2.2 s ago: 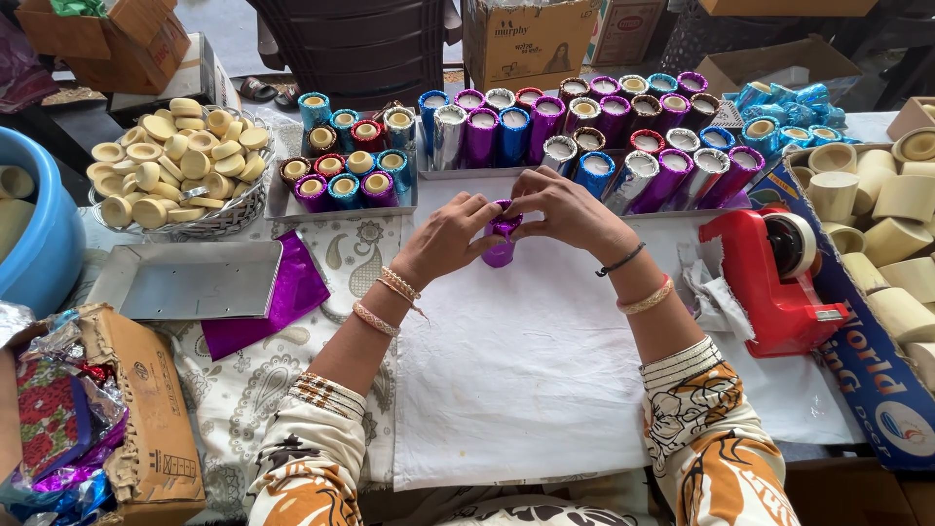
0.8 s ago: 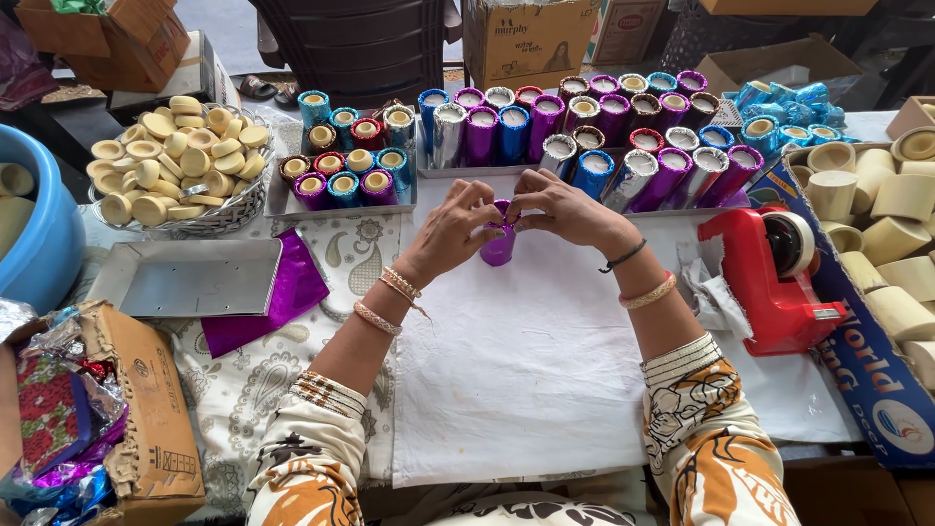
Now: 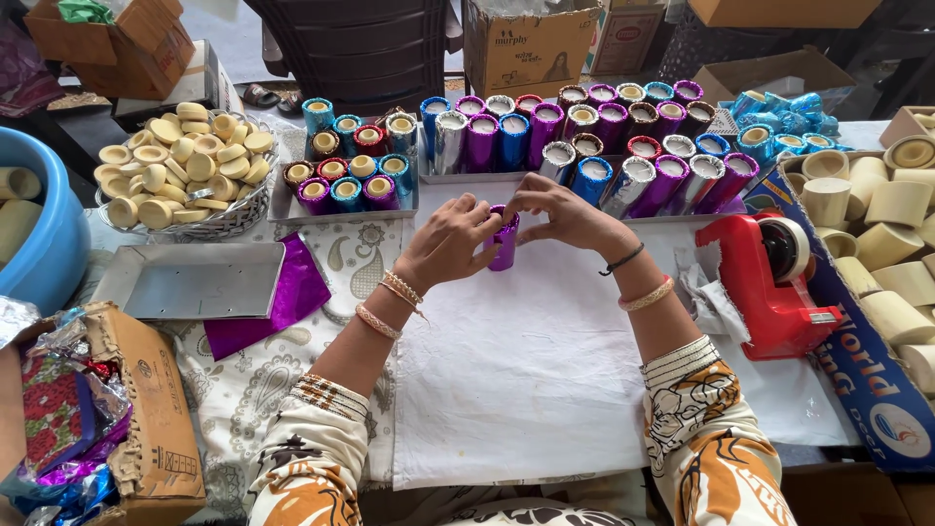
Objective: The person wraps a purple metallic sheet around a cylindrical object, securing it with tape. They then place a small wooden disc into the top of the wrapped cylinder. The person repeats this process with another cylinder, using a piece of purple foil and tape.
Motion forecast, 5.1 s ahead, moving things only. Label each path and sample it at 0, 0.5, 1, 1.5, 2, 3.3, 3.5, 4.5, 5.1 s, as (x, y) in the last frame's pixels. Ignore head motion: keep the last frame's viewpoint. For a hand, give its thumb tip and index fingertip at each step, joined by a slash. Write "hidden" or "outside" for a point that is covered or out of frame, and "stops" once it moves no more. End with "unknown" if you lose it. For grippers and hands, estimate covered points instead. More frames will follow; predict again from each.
left hand: (500, 244)/(495, 222) (505, 246)/(504, 210) (506, 245)/(504, 216) (479, 213)/(484, 206) (493, 213)/(493, 213) (501, 248)/(506, 229) (501, 247)/(504, 228) (500, 251)/(510, 231) (499, 241)/(505, 222)
right hand: (514, 244)/(507, 219) (518, 246)/(519, 230) (523, 246)/(514, 210) (510, 202)/(506, 196) (508, 221)/(511, 210) (521, 239)/(510, 228) (521, 239)/(510, 223) (523, 243)/(513, 224) (521, 247)/(514, 230)

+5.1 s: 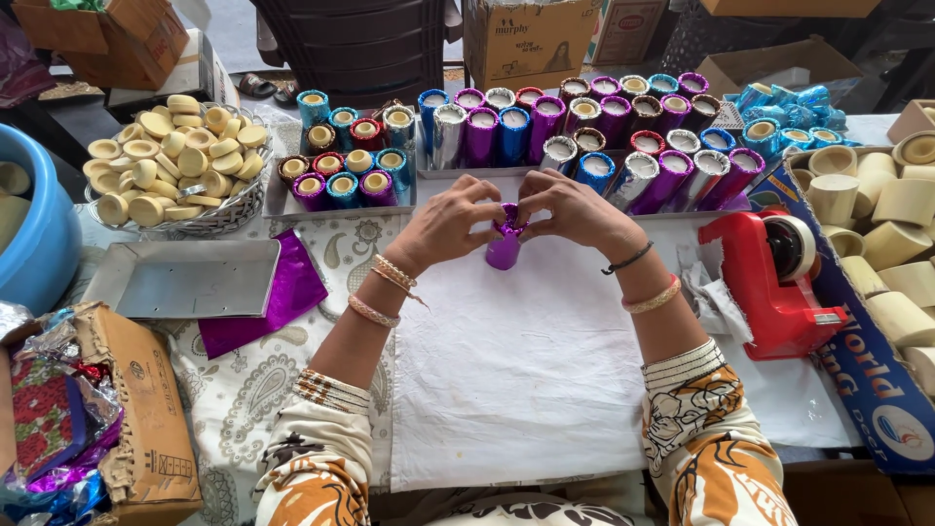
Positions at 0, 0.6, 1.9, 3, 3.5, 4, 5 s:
right hand: (521, 245)/(513, 228) (521, 244)/(520, 226) (528, 233)/(522, 211) (522, 228)/(517, 218) (525, 189)/(520, 185) (510, 209)/(517, 201) (520, 204)/(512, 188)

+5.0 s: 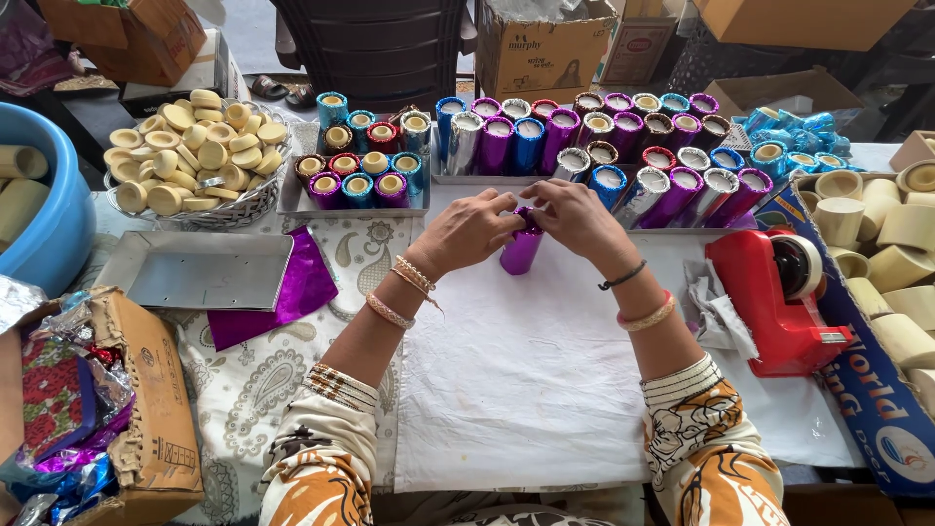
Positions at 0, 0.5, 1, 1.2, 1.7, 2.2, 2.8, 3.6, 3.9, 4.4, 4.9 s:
left hand: (512, 237)/(518, 223) (513, 242)/(521, 217) (520, 245)/(513, 228) (514, 247)/(516, 224) (521, 249)/(525, 225) (518, 243)/(526, 220) (524, 240)/(527, 231) (520, 220)/(519, 215) (524, 238)/(513, 233) stops
right hand: (531, 211)/(524, 194) (528, 209)/(533, 211) (533, 209)/(539, 210) (530, 207)/(533, 201) (540, 248)/(533, 227) (544, 245)/(534, 220) (543, 240)/(534, 227) (528, 210)/(529, 207) (526, 211)/(529, 211) (528, 217)/(528, 206) (534, 212)/(520, 202)

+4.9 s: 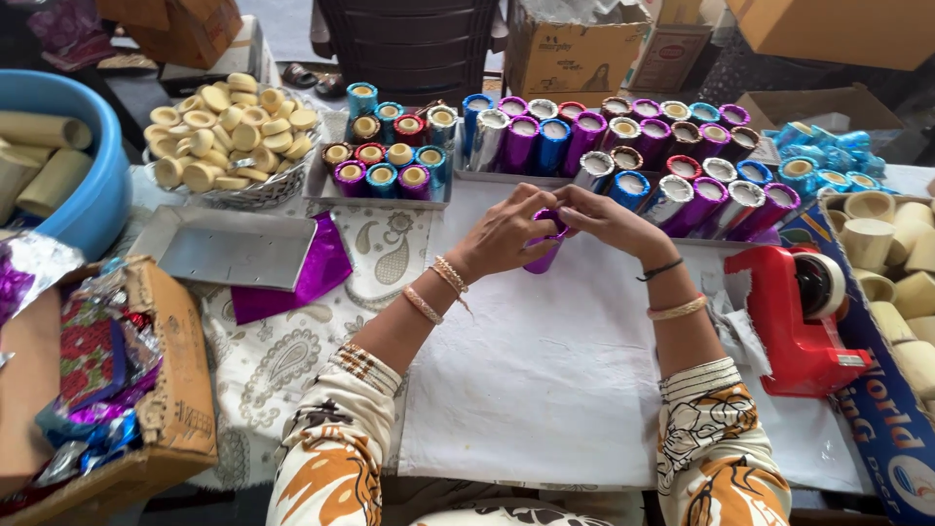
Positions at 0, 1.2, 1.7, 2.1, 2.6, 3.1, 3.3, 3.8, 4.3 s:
left hand: (551, 245)/(551, 232) (255, 118)/(248, 116) (258, 118)/(241, 115) (262, 120)/(263, 115) (268, 94)/(271, 96) (248, 87)/(238, 89) (274, 124)/(278, 107) (232, 77)/(225, 65) (195, 88)/(184, 92)
right hand: (560, 213)/(547, 203) (552, 261)/(539, 229) (556, 267)/(541, 232) (554, 269)/(541, 236) stops

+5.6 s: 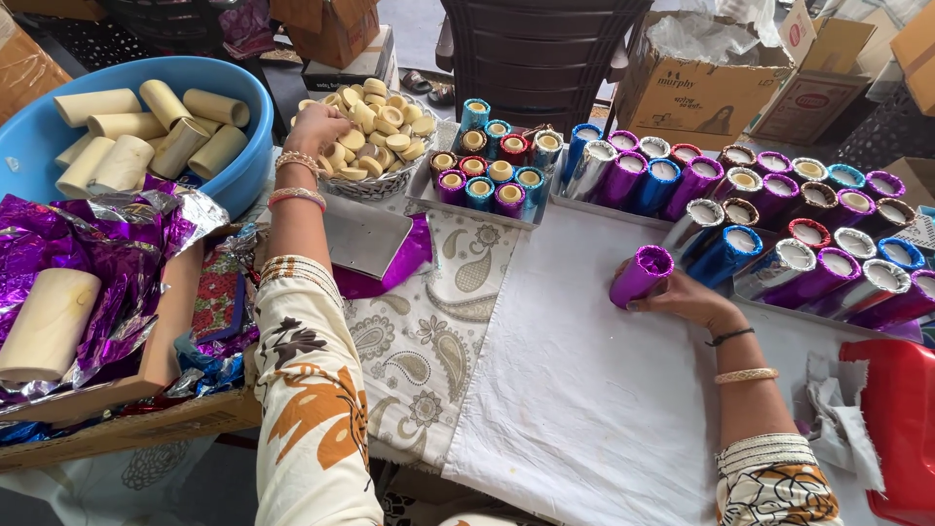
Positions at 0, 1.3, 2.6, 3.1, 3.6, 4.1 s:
purple foil-wrapped cylinder: (641, 275) (642, 274) (632, 268) (629, 267) (631, 268) (621, 263)
left hand: (350, 128)/(346, 126) (336, 152)/(330, 147) (325, 191)/(322, 193) (322, 167)/(309, 163) (365, 135)/(353, 127) (362, 127)/(351, 121)
right hand: (631, 309)/(621, 270) (631, 308)/(620, 272) (621, 300)/(611, 263) (622, 298)/(611, 265) (621, 301)/(613, 266) (613, 295)/(606, 268)

